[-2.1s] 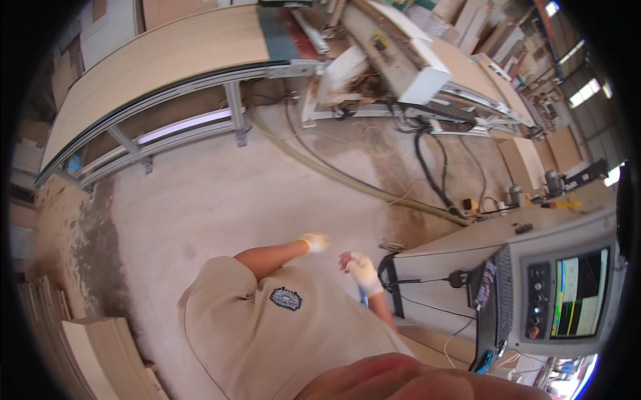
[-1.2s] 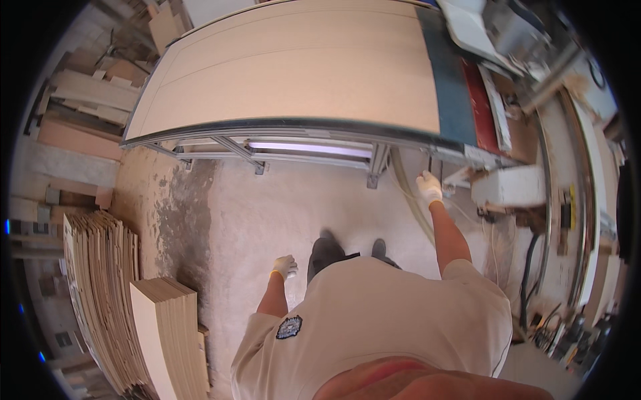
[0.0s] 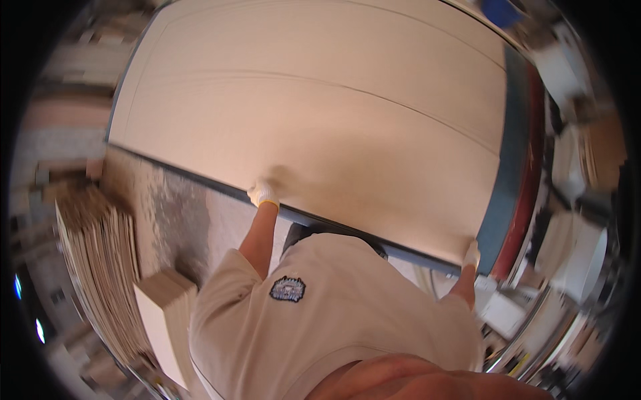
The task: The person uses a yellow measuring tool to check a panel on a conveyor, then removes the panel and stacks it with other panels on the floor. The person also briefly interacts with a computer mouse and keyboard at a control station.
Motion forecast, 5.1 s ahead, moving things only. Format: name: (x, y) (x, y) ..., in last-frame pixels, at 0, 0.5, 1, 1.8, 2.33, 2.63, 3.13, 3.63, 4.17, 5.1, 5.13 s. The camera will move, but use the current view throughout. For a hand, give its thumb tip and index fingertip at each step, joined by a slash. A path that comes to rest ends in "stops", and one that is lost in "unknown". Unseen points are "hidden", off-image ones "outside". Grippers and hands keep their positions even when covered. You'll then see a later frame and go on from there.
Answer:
long beige rectangular wood panel: (306, 150) (302, 157) (261, 172) (216, 148) (204, 157) (203, 168) (153, 244) (163, 270) (151, 246) (148, 320) (149, 321)
left hand: (260, 175)/(261, 182) (251, 182)/(254, 181) (277, 201)/(280, 200) (208, 186)/(216, 186) (209, 206)/(222, 207) (209, 213)/(221, 210) (186, 268)/(200, 264) (200, 311)/(210, 304) (199, 300)/(210, 294) (177, 309)/(182, 305) (176, 307)/(181, 303)
right hand: (474, 238)/(470, 246) (479, 242)/(474, 245) (441, 234)/(453, 227) (316, 111)/(327, 109) (316, 119)/(330, 127) (302, 119)/(315, 119) (185, 145)/(205, 138) (153, 225)/(159, 218) (222, 72)/(230, 66) (142, 221)/(149, 219) (143, 229)/(148, 227)

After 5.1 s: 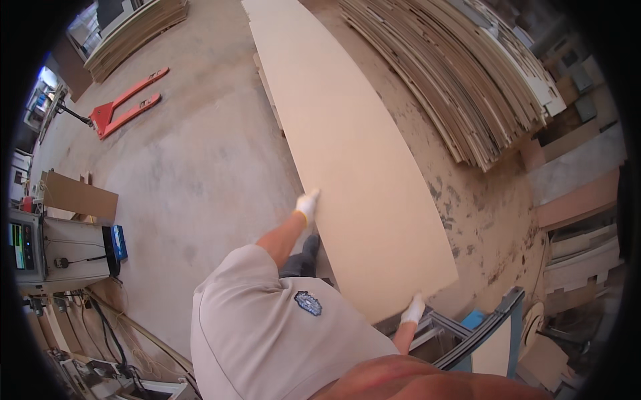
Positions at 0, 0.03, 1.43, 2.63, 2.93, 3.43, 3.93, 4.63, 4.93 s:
long beige rectangular wood panel: (346, 145) (343, 137) (338, 57) (474, 180) stops
long beige rectangular wood panel: outside outside outside outside outside outside outside outside (381, 394)
L-shaped beige wood offcut: (493, 355) (493, 355) (493, 355) (493, 355) (493, 355) (484, 371) (491, 361) stops
left hand: (318, 189)/(318, 192) (321, 190)/(321, 193) (304, 160)/(303, 171) (412, 250)/(409, 246) (458, 274)/(454, 273) (492, 350)/(489, 350) (460, 395)/(467, 385) (458, 377)/(455, 371) (473, 325)/(470, 321)
right hand: (420, 294)/(416, 291) (418, 280)/(414, 277) (378, 156)/(380, 161) (416, 317)/(413, 315) (453, 359)/(448, 358) (460, 346)/(454, 345) (419, 398)/(419, 393) outside (393, 392)/(397, 389)

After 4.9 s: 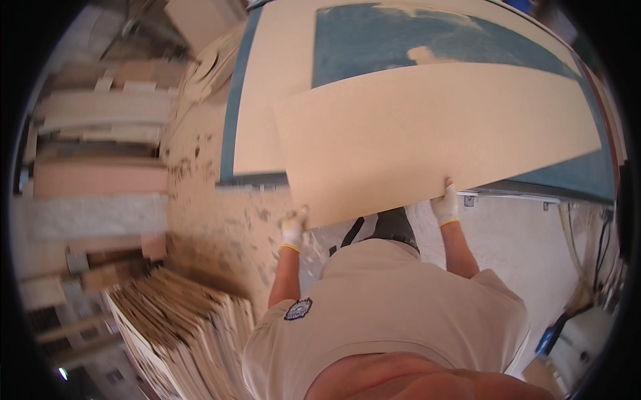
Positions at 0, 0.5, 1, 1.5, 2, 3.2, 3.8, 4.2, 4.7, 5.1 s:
long beige rectangular wood panel: (441, 130) (394, 216) (397, 282) (386, 325) (403, 299) (354, 391) outside outside outside outside
left hand: (303, 208)/(305, 208) (312, 303)/(312, 296) (366, 360)/(366, 355) (398, 371)/(398, 361) (405, 381)/(405, 371) (390, 368)/(390, 360) (384, 386)/(393, 378) (393, 379)/(398, 371) (392, 383)/(395, 373) (373, 384)/(384, 378)
right hand: (450, 177)/(440, 170) (488, 218)/(477, 212) unknown

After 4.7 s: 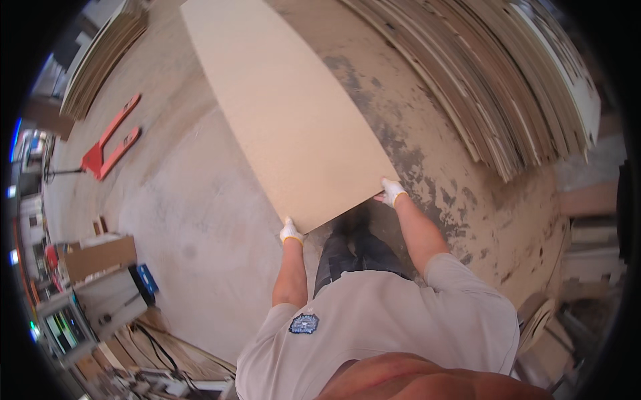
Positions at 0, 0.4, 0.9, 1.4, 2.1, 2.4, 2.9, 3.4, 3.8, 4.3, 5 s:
long beige rectangular wood panel: (285, 110) (289, 55) stops
L-shaped beige wood offcut: (484, 373) (484, 373) (484, 373) (495, 387) (488, 392) (472, 394) (437, 391) (381, 382) (302, 371) (225, 341) (155, 303)
left hand: (287, 214)/(292, 220) (319, 219)/(309, 223) (475, 254)/(473, 252) (499, 340)/(506, 335) (503, 338)/(502, 328) (494, 332)/(492, 321) (454, 320)/(455, 303) (371, 296)/(369, 277) (267, 288)/(268, 272) (196, 285)/(199, 277) (146, 253)/(150, 251)
right hand: (380, 177)/(379, 180) (402, 233)/(400, 238) (465, 344)/(464, 343) (465, 360)/(459, 366) (464, 372)/(456, 371) (448, 368)/(448, 362) (402, 357)/(402, 349) (320, 337)/(321, 329) (247, 332)/(251, 324) (198, 330)/(204, 326) (144, 303)/(150, 301)

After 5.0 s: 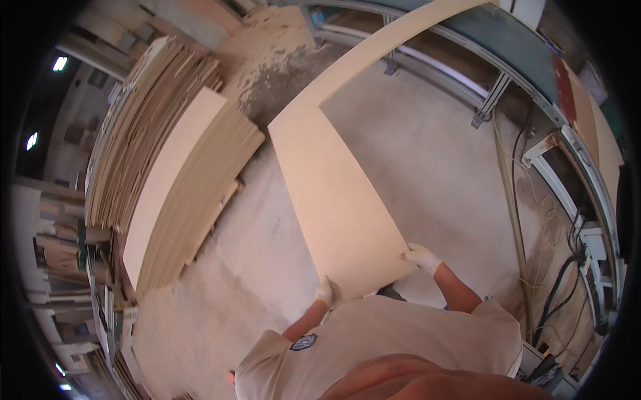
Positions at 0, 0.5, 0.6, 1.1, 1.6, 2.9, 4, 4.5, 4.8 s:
L-shaped beige wood offcut: (330, 190) (327, 228) (311, 227) (265, 214) (281, 150) (303, 124) (227, 73) (168, 190) (162, 233)
left hand: (323, 272)/(333, 278) (310, 277)/(312, 278) (298, 266)/(300, 268) (222, 197)/(223, 205) (176, 209)/(178, 206) (248, 155)/(243, 157) (208, 96)/(204, 106) (103, 162)/(88, 187) unknown
right hand: (397, 253)/(393, 246) (340, 240)/(337, 240) (323, 219)/(321, 224) (249, 180)/(256, 195) (356, 153)/(359, 158) (397, 60)/(395, 62) (257, 66)/(255, 61) (125, 141)/(126, 132) (105, 217)/(105, 212)

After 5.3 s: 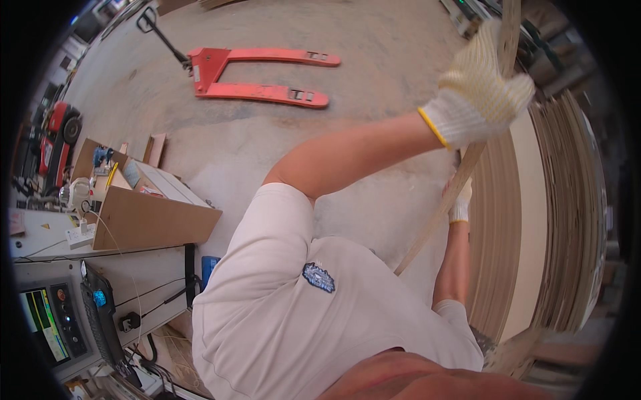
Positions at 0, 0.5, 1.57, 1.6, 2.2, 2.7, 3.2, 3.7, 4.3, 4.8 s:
L-shaped beige wood offcut: (456, 185) (363, 103) (249, 35) (248, 33) (248, 22) (266, 3) outside outside outside outside
left hand: (520, 95)/(519, 68) (318, 55)/(320, 48) (233, 29)/(235, 29) (232, 27)/(234, 28) (230, 13)/(230, 14) outside outside/(258, 1) outside outside outside
right hand: (468, 172)/(455, 167) (398, 143)/(389, 146) (296, 60)/(301, 72) (294, 57)/(299, 69) (287, 26)/(290, 35) outside/(284, 2) outside outside outside outside

